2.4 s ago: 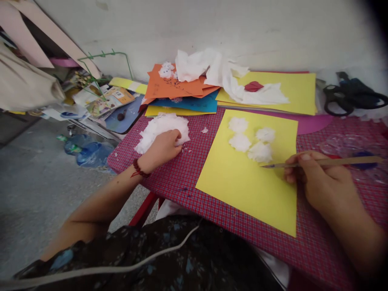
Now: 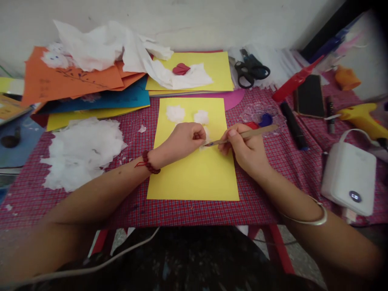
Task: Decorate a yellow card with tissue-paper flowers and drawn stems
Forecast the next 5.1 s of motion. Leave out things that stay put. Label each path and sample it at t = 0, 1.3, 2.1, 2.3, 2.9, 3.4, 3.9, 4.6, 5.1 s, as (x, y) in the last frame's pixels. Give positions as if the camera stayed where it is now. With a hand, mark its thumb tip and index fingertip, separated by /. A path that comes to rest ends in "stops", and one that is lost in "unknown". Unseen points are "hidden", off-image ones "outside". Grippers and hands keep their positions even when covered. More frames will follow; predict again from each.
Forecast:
wooden-handled paintbrush: (241, 136) (240, 133) (240, 132) (239, 134) (233, 136) (237, 132) (240, 130) (228, 146) (249, 135)
small white tissue piece: hidden hidden (78, 158) (127, 153) (162, 151) (184, 150) (200, 142) hidden hidden
left hand: (200, 139)/(203, 143) (164, 184)/(166, 185) (89, 152)/(88, 158) (128, 147)/(122, 150) (164, 127)/(168, 131) (185, 154)/(188, 153) (199, 143)/(202, 142) (192, 148)/(195, 148) (183, 162)/(190, 154)
right hand: (228, 127)/(225, 140) (224, 128)/(226, 138) (223, 127)/(225, 138) (226, 128)/(226, 137) (220, 132)/(219, 141) (225, 125)/(224, 134) (229, 121)/(227, 133) (216, 143)/(213, 149) (235, 129)/(226, 139)

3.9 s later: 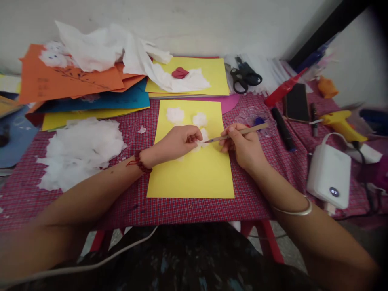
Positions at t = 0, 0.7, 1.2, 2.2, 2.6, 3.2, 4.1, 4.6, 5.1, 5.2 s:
wooden-handled paintbrush: (236, 133) (225, 148) (244, 138) (227, 138) (229, 138) (230, 135) (228, 145) (244, 136) (236, 137) (235, 138)
small white tissue piece: (181, 158) hidden hidden (178, 155) (184, 152) (198, 155) (197, 142) hidden hidden hidden
left hand: (198, 145)/(201, 144) (192, 150)/(194, 150) (183, 163)/(190, 155) (173, 158)/(178, 152) (174, 157)/(175, 160) (192, 149)/(193, 154) (189, 140)/(193, 141) (188, 145)/(196, 143) (96, 138)/(101, 142) (93, 155)/(98, 158)
right hand: (227, 125)/(224, 136) (214, 145)/(211, 150) (232, 132)/(224, 142) (218, 133)/(215, 140) (217, 132)/(216, 139) (218, 131)/(216, 138) (214, 141)/(212, 148) (231, 129)/(224, 141) (223, 133)/(221, 141) (221, 135)/(220, 142)

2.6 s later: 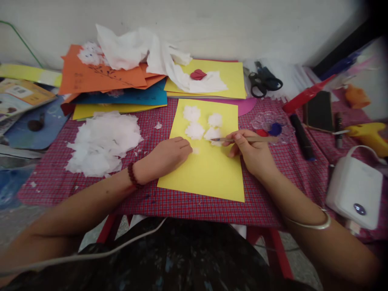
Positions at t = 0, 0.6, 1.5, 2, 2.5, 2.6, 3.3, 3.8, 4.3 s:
wooden-handled paintbrush: (244, 139) (245, 137) (243, 146) (261, 138) (251, 139) stops
small white tissue piece: (196, 150) (210, 154) (209, 141) hidden hidden hidden hidden hidden hidden
left hand: (186, 154)/(187, 157) (204, 147)/(205, 153) (202, 138)/(206, 140) (201, 143)/(208, 142) (119, 127)/(123, 132) (114, 144)/(117, 147) (127, 142)/(127, 149) (116, 139)/(117, 143) (88, 136)/(94, 138)
right hand: (233, 132)/(230, 139) (234, 131)/(229, 138) (229, 141)/(225, 148) (248, 130)/(239, 141) (238, 134)/(234, 142) (236, 136)/(233, 143) stops

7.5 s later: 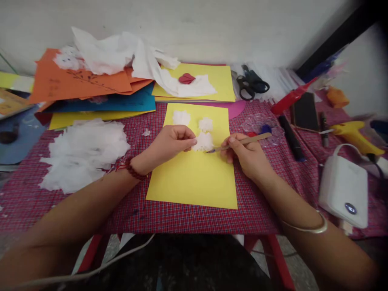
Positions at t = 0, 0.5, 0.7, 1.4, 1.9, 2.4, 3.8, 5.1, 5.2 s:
small white tissue piece: (198, 145) (196, 154) (200, 154) (207, 150) hidden hidden hidden hidden hidden
small white tissue piece: hidden hidden hidden (132, 171) (132, 171) (132, 171) (195, 139) (204, 148) hidden
left hand: (197, 142)/(195, 144) (196, 156)/(194, 155) (197, 155)/(196, 157) (204, 147)/(205, 151) (203, 168)/(206, 165) (200, 172)/(203, 169) (192, 137)/(195, 141) (202, 143)/(203, 149) (201, 141)/(204, 145)
right hand: (227, 136)/(224, 147) (220, 139)/(223, 144) (221, 137)/(223, 143) (232, 135)/(227, 145) (226, 138)/(224, 148) (240, 130)/(235, 142) (223, 143)/(220, 150) stops

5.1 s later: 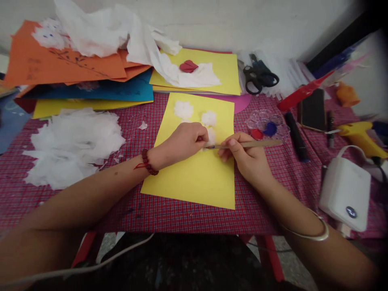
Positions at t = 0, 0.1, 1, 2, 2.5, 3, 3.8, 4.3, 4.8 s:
wooden-handled paintbrush: (243, 145) (242, 145) (252, 137) (242, 142) (244, 142) (245, 142) (247, 141) (255, 140) (239, 142)
left hand: (203, 140)/(204, 146) (202, 137)/(206, 141) (199, 168)/(199, 166) (190, 196)/(189, 195) (103, 162)/(108, 149) (95, 153)/(98, 155) (98, 154)/(102, 158) (85, 150)/(80, 153) (174, 147)/(168, 146)
right hand: (228, 138)/(225, 148) (227, 139)/(224, 149) (243, 128)/(238, 140) (231, 139)/(233, 142) unknown

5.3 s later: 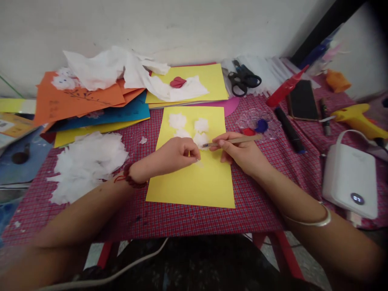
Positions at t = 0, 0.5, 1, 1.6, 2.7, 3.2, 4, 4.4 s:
wooden-handled paintbrush: (232, 141) (234, 142) (234, 145) (241, 142) (252, 131) (246, 137) (234, 131) (244, 124)
small white tissue piece: (198, 160) (203, 155) (200, 150) hidden hidden hidden hidden hidden
left hand: (194, 158)/(197, 162) (196, 151)/(197, 150) (194, 147)/(195, 148) (193, 152)/(196, 152) (154, 155)/(154, 146) (167, 203)/(175, 198) (163, 199)/(171, 199) (147, 191)/(149, 183)
right hand: (216, 140)/(214, 142) (218, 140)/(220, 146) (218, 143)/(217, 148) (224, 139)/(222, 144) (241, 125)/(237, 136) (228, 134)/(224, 140) (224, 129)/(222, 134) (232, 123)/(231, 128)

